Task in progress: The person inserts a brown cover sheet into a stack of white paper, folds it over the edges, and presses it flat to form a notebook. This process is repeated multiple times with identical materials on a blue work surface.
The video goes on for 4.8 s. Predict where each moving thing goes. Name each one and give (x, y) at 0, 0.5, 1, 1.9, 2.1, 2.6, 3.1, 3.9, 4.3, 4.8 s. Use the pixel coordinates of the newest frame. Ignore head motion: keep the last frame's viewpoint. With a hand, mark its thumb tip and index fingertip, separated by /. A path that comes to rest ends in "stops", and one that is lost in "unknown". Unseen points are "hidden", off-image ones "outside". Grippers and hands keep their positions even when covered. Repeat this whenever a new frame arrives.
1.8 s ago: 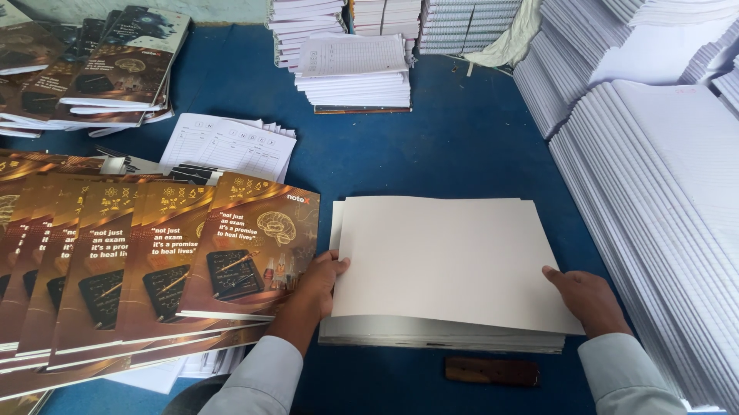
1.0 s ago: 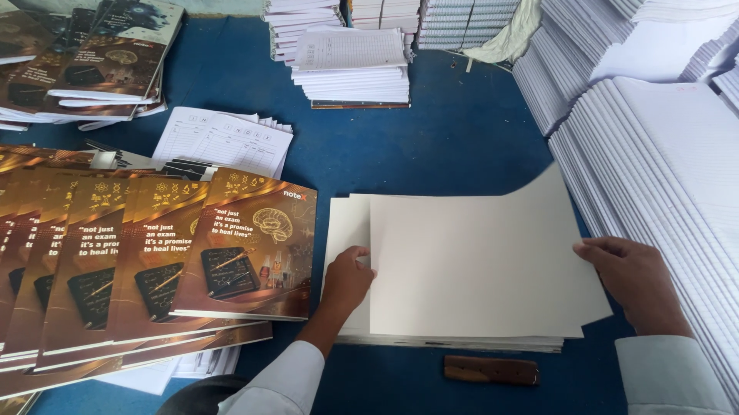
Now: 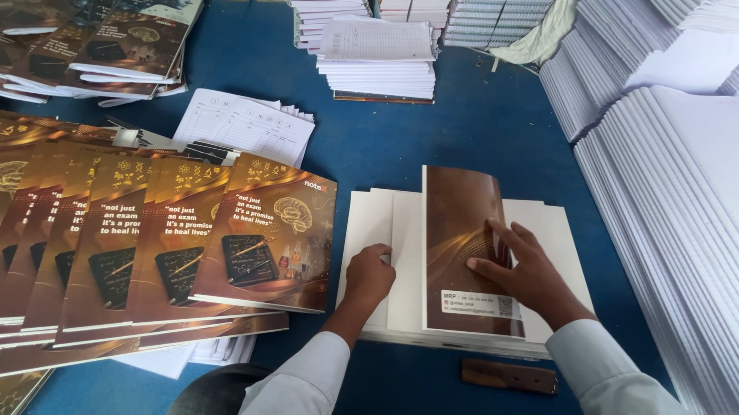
brown notebook cover with white inside: (462, 254) (447, 259) (441, 261) (440, 263) (442, 265) (443, 262) (448, 265) stops
dark wooden creasing block: (509, 376) (509, 376) (509, 376) (509, 376) (509, 376) (509, 376) (509, 376) (490, 340) (490, 324) (495, 251)
left hand: (386, 267)/(389, 250) (384, 268)/(387, 249) (389, 265)/(388, 265) (392, 264)/(389, 263) (389, 264)/(389, 262) (407, 275)/(402, 270) (428, 306)/(414, 274) (430, 293)/(430, 259) (426, 280)/(433, 255) (425, 284)/(433, 252)
right hand: (471, 261)/(491, 221) (439, 268)/(467, 230) (427, 270)/(456, 232) (426, 271)/(455, 236) (428, 274)/(454, 241) (429, 270)/(453, 243) (504, 350)/(508, 345) (507, 350)/(492, 333) (503, 332)/(486, 307) (509, 261)/(498, 240)

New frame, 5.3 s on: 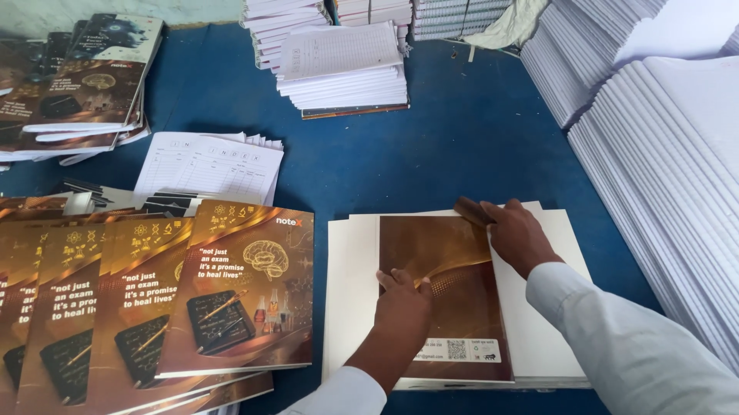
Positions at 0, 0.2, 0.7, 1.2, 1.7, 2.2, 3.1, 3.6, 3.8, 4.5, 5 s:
brown notebook cover with white inside: (440, 295) (441, 296) (443, 292) (445, 294) (445, 298) (440, 297) (304, 267) (244, 288) (253, 296) (249, 290) (249, 290)
brown notebook cover with white inside: hidden hidden hidden hidden hidden hidden (462, 294) (461, 291) (468, 292) (472, 291) (481, 289)
dark wooden creasing block: (479, 214) (480, 217) (491, 320) (507, 405) (499, 403) stops
left hand: (410, 313)/(422, 275) (414, 315)/(425, 277) (423, 324)/(430, 280) (425, 337)/(430, 284) (425, 324)/(424, 302) (522, 351)/(470, 296) (274, 277)/(262, 301) (190, 312)/(174, 300) (204, 296)/(180, 285) (349, 290)/(343, 282) (369, 295)/(364, 284)
right hand: (493, 223)/(484, 201) (497, 225)/(486, 205) (511, 337)/(492, 313) outside (509, 339)/(520, 321) (538, 300)/(499, 324) (565, 321)/(602, 325) (585, 319)/(613, 322) (599, 311)/(616, 307) (609, 304)/(628, 308) (604, 273)/(600, 279)

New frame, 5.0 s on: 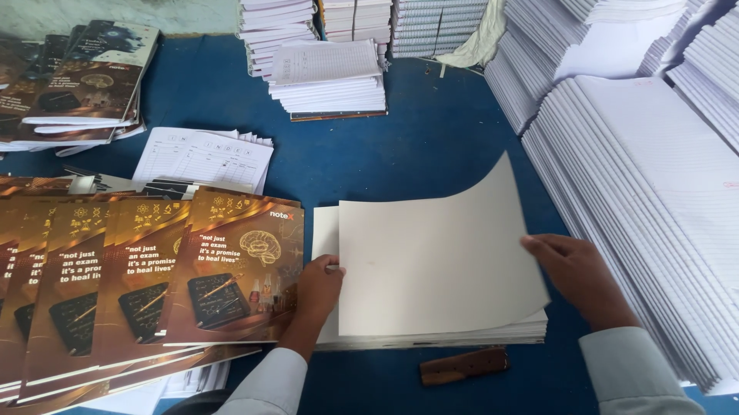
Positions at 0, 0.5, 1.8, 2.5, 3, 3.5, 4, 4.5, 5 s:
brown notebook cover with white inside: (439, 263) (424, 259) (396, 262) stops
dark wooden creasing block: (463, 365) (463, 365) (463, 365) (463, 365) (463, 365) (463, 365) (456, 370) (451, 367) (432, 320)
left hand: (343, 269)/(339, 261) (341, 277)/(340, 259) (346, 275)/(344, 267) (340, 271)/(343, 263) (337, 272)/(340, 257) (352, 273)/(351, 271) (372, 295)/(369, 274) (374, 276)/(390, 256) (377, 279)/(389, 262)
right hand: (528, 238)/(529, 247) (438, 251)/(426, 239) (382, 275)/(412, 229) (381, 278)/(408, 235) (378, 275)/(410, 240) (391, 266)/(415, 242) (451, 359)/(453, 349) (457, 365)/(452, 361) (442, 329)/(427, 302)

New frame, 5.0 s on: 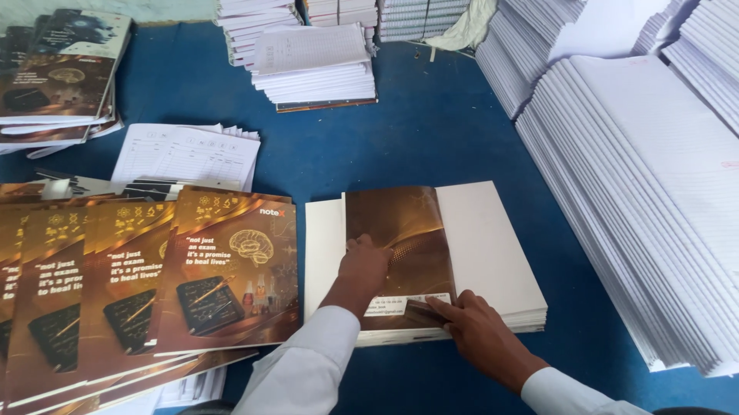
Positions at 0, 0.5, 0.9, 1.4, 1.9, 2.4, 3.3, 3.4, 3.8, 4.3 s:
brown notebook cover with white inside: (397, 256) (397, 256) (400, 259) (400, 263) (403, 258) (402, 261) (406, 262) (408, 263) (382, 262) (306, 223)
dark wooden creasing block: (434, 314) (445, 250) (436, 205) (431, 195) (442, 275) (446, 329) (475, 372) stops
left hand: (378, 275)/(389, 257) (383, 275)/(390, 250) (381, 280)/(390, 252) (377, 271)/(388, 254) (377, 274)/(392, 255) (379, 288)/(393, 259) (392, 280)/(397, 268) (425, 301)/(423, 264) (439, 289)/(411, 238) (300, 249)/(282, 219)
right hand: (446, 324)/(429, 297) (459, 260)/(446, 239) (447, 213)/(437, 190) (442, 198)/(432, 182) (455, 279)/(440, 261) (468, 345)/(445, 319) (455, 282)/(455, 278) (456, 275)/(450, 284) (456, 262)/(439, 272) (486, 273)/(502, 259)

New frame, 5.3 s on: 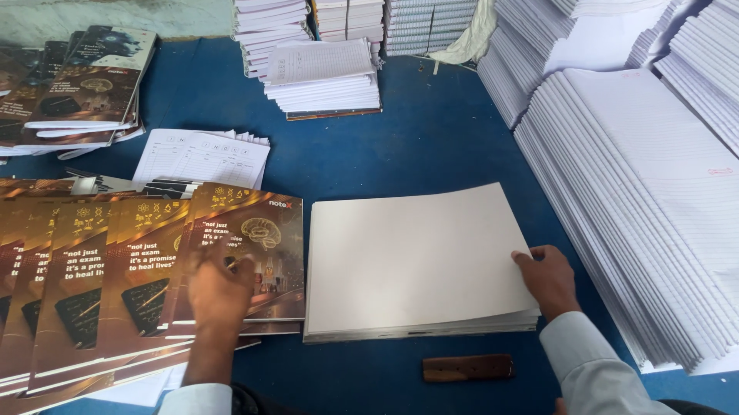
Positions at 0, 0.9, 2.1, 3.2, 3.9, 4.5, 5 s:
brown notebook cover with white inside: (416, 261) (429, 249) (410, 249) (401, 257) (400, 259) (403, 255) (403, 262)
left hand: (250, 259)/(227, 237) (331, 266)/(327, 260) (353, 275)/(350, 260) (353, 275)/(350, 263) (348, 273)/(350, 261) (392, 295)/(371, 276) (392, 305)/(378, 267)
right hand: (517, 256)/(534, 256) (532, 226)/(530, 232) (406, 261)/(426, 221) (392, 270)/(412, 234) (391, 272)/(414, 242) (429, 257)/(436, 250) (464, 376)/(465, 355)

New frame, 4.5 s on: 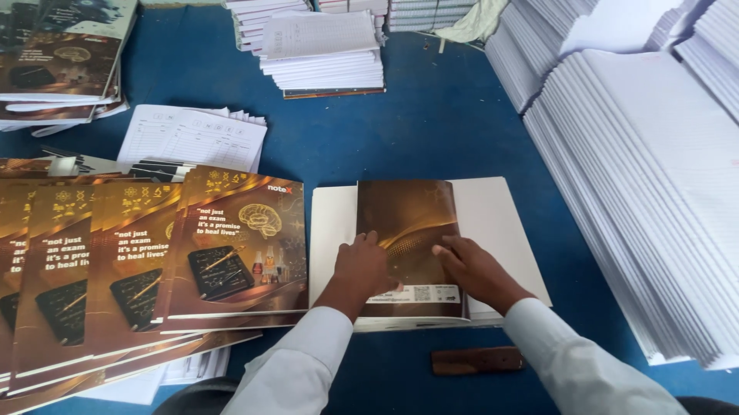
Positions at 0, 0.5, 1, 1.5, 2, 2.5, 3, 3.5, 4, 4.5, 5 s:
brown notebook cover with white inside: (408, 248) (407, 255) (403, 252) (404, 252) (404, 253) (404, 257) (408, 255) (409, 253) (410, 257) (414, 254) (385, 248)
dark wooden creasing block: (477, 361) (474, 379) (451, 305) (452, 299) (448, 219) (437, 182) (443, 219) (463, 307) (480, 367) (491, 358) (491, 358)
left hand: (396, 290)/(374, 269) (396, 301)/(380, 260) (393, 281)/(398, 252) (385, 302)/(400, 247) (390, 282)/(397, 247) (388, 284)/(394, 247) (384, 283)/(398, 247) (392, 286)/(402, 248) (387, 297)/(404, 250) (399, 289)/(408, 252) (445, 286)/(413, 233)
right hand: (437, 251)/(443, 243) (472, 376)/(473, 354) (466, 310)/(448, 289) (456, 308)/(449, 282) (455, 231)/(449, 209) (442, 193)/(443, 174) (452, 226)/(444, 213) (472, 309)/(460, 294) (488, 359)/(494, 366) (465, 286)/(471, 277) (463, 252)/(441, 274)

